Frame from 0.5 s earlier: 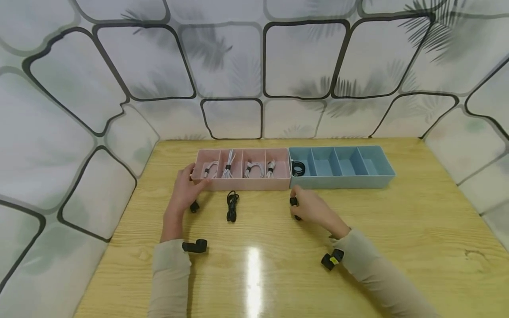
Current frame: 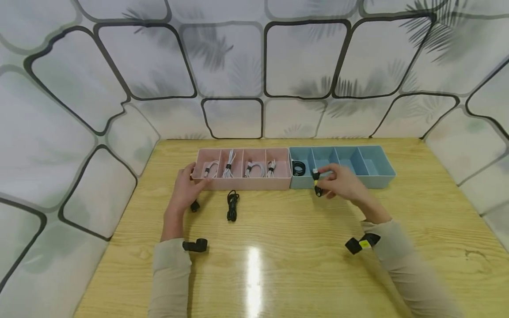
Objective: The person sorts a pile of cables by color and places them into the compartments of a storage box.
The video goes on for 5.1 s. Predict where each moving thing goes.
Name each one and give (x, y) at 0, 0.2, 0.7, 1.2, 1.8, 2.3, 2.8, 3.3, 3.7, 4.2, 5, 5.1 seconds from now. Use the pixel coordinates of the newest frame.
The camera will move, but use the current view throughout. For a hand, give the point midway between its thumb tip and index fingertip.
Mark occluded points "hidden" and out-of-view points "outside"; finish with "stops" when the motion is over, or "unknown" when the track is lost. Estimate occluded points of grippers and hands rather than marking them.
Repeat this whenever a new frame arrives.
black cable with yellow tie: (317, 183) (327, 161) (319, 165) stops
looped black cable bundle: (232, 206) (232, 206) (232, 206) (232, 206) (232, 206) (235, 210) (298, 187) (353, 157) (346, 162) stops
right hand: (316, 177) (327, 157) (325, 161) (324, 159) (246, 199) (234, 208) (298, 180) (353, 152) (347, 161) (300, 157) (204, 208) (210, 209)

